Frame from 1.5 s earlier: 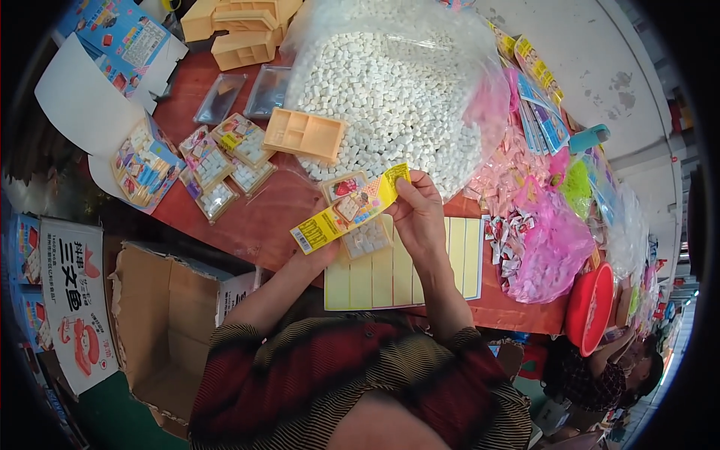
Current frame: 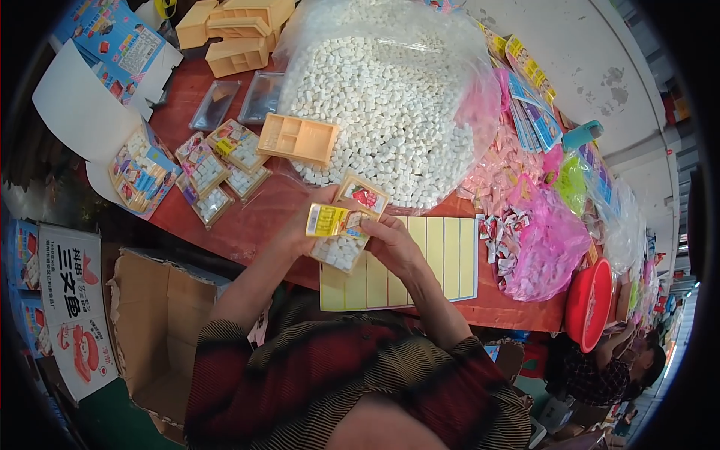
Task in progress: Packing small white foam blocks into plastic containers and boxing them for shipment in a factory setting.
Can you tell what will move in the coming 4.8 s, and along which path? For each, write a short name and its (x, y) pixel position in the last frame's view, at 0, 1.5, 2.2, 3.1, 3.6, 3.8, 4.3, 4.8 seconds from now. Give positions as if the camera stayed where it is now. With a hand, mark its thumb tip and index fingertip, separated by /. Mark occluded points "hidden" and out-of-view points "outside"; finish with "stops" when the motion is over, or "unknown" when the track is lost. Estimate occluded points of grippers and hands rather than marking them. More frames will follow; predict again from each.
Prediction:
yellow label sticker: (338, 222) (244, 233) (207, 210) (213, 208) (206, 213) (192, 217) (187, 211) (192, 223)
filled container with yellow label: (349, 223) (246, 235) (213, 215) (218, 213) (213, 219) (200, 223) (195, 215) (199, 229)
filled container with yellow label: (238, 145) (238, 145) (253, 141) (253, 136) (224, 205) hidden hidden hidden
filled container with pink label: (201, 163) (201, 163) (201, 163) (201, 163) (201, 163) (205, 162) (215, 153) (213, 208)
left hand: (358, 203)/(363, 201) (247, 242)/(255, 230) (208, 218)/(210, 205) (213, 211)/(214, 201) (204, 218)/(208, 206) (195, 220)/(196, 209) (187, 218)/(192, 202) (191, 230)/(188, 211)
right hand: (367, 222)/(354, 215) (257, 235)/(243, 205) (249, 153)/(262, 123) (250, 127)/(254, 118) (214, 196)/(217, 179) (212, 157)/(225, 137) (218, 149)/(218, 138) (214, 199)/(216, 186)

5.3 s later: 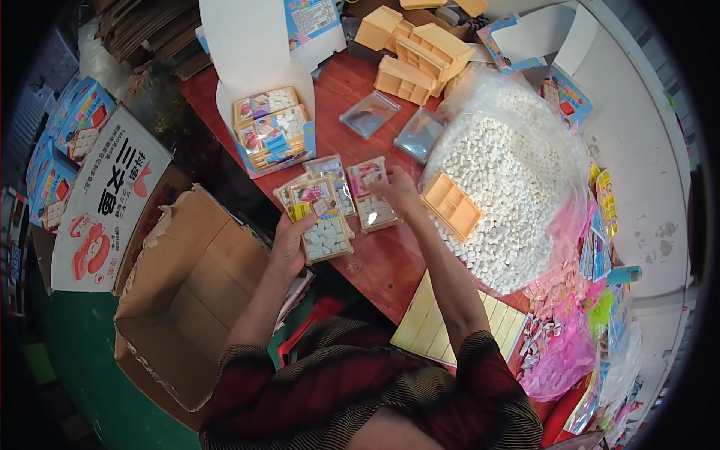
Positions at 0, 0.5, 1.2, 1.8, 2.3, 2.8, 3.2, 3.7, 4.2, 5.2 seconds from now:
yellow label sticker: (315, 210) (293, 217) (274, 199) hidden hidden hidden hidden hidden hidden hidden
filled container with yellow label: (319, 219) (293, 215) (274, 196) hidden hidden hidden hidden hidden hidden hidden
filled container with pink label: (374, 195) (318, 217) (295, 201) (342, 207) (354, 213) (332, 211) (301, 182) (251, 86) (245, 89) (232, 89)
left hand: (317, 218)/(314, 200) (314, 221)/(316, 205) (299, 199)/(304, 187) (344, 222)/(310, 169) (362, 233)/(342, 185) (347, 218)/(337, 185) (328, 182)/(340, 164) (267, 78)/(290, 73) (240, 95)/(271, 82) (298, 149)/(280, 126)
right hand: (374, 190)/(387, 172) (329, 202)/(330, 196) (337, 186)/(336, 186) (354, 230)/(356, 173) (351, 228)/(354, 184) (346, 241)/(369, 165) (353, 209)/(391, 160) (288, 82)/(339, 60) (270, 86)/(306, 71) (277, 92)/(275, 77)

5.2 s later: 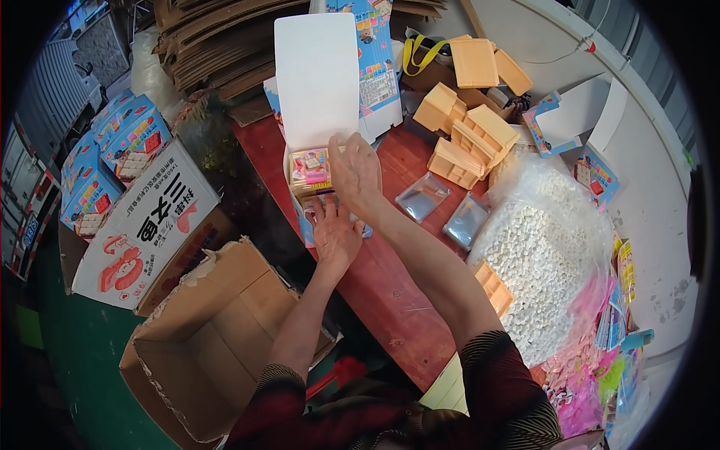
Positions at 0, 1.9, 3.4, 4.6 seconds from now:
beige compartment tray: (493, 289) (517, 300) hidden (520, 304)
left hand: (358, 222)/(344, 197) (474, 291)/(479, 286) unknown
right hand: (346, 163)/(345, 147) (478, 306)/(481, 302) (555, 299)/(557, 298) (532, 397)/(532, 397)

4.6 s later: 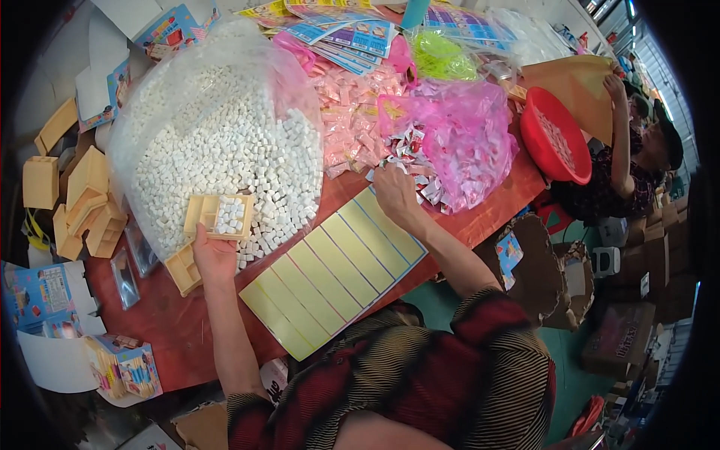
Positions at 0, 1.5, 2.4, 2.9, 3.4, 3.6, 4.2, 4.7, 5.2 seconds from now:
beige compartment tray: (219, 216) (223, 223) (244, 219) (259, 232) (251, 232) (249, 228) (247, 232) (233, 217) (236, 212)
small red and white sachet: hidden (368, 133) (282, 182) (226, 220) (225, 214) (223, 213) (223, 213) (207, 203) (215, 198)
handful of white foam blocks: (231, 216) (236, 223) (260, 225) (270, 241) (263, 242) (262, 240) (258, 245) (243, 226) (246, 219)
left hand: (200, 224)/(212, 209) (202, 228)/(214, 214) (246, 215)/(245, 199) (259, 224)/(258, 205) (251, 222)/(250, 202) (250, 221)/(250, 202) (245, 223)/(248, 203) (223, 209)/(231, 195) (229, 200)/(227, 193)
right hand: (384, 183)/(386, 181) (359, 142)/(360, 148) (318, 152)/(312, 142) (253, 205)/(240, 193) (249, 199)/(245, 191) (251, 182)/(248, 174) (262, 185)/(260, 175) (315, 189)/(322, 184) (327, 193)/(328, 185)

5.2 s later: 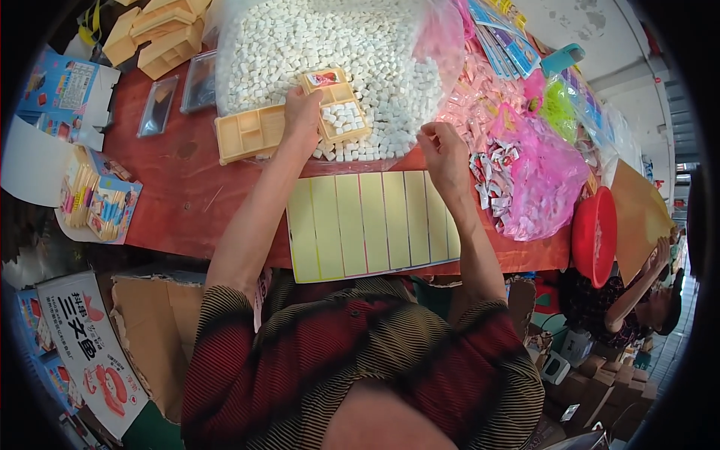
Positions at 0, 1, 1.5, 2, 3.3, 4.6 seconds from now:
yellow sticker backing sheet: (374, 224) (451, 262) (515, 312) (456, 284) hidden hidden
multicolored sticker sheet: (501, 22) (501, 22) (501, 22) (501, 22) (501, 23) (426, 113)
left hand: (324, 92)/(322, 86) (310, 96)/(309, 91) (301, 96)/(278, 84) (304, 143)/(286, 114) (317, 230)/(313, 204) (326, 98)/(332, 95)
right hand: (420, 147)/(424, 140) (513, 277)/(522, 267) (506, 344)/(508, 342) (484, 280)/(485, 274) (475, 18)/(491, 15) (498, 165)/(495, 150)

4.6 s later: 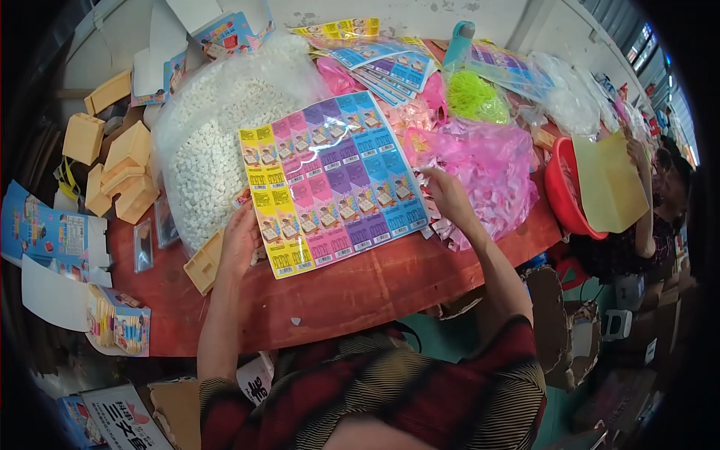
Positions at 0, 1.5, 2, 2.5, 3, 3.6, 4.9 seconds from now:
multicolored sticker sheet: (332, 182) (318, 293) (326, 333) (333, 338) (327, 337) (307, 353) (311, 353)
left hand: (250, 208)/(261, 200) (234, 310)/(224, 273) (226, 337)/(219, 311) (217, 334)/(208, 307) (211, 335)/(210, 315) (222, 340)/(222, 333) (269, 337)/(267, 334)
right hand: (431, 188)/(422, 176) (471, 224)/(461, 194) (444, 257)/(431, 228) (441, 258)/(430, 233) (436, 271)/(424, 254) (445, 268)/(438, 263) (421, 279)/(415, 277)

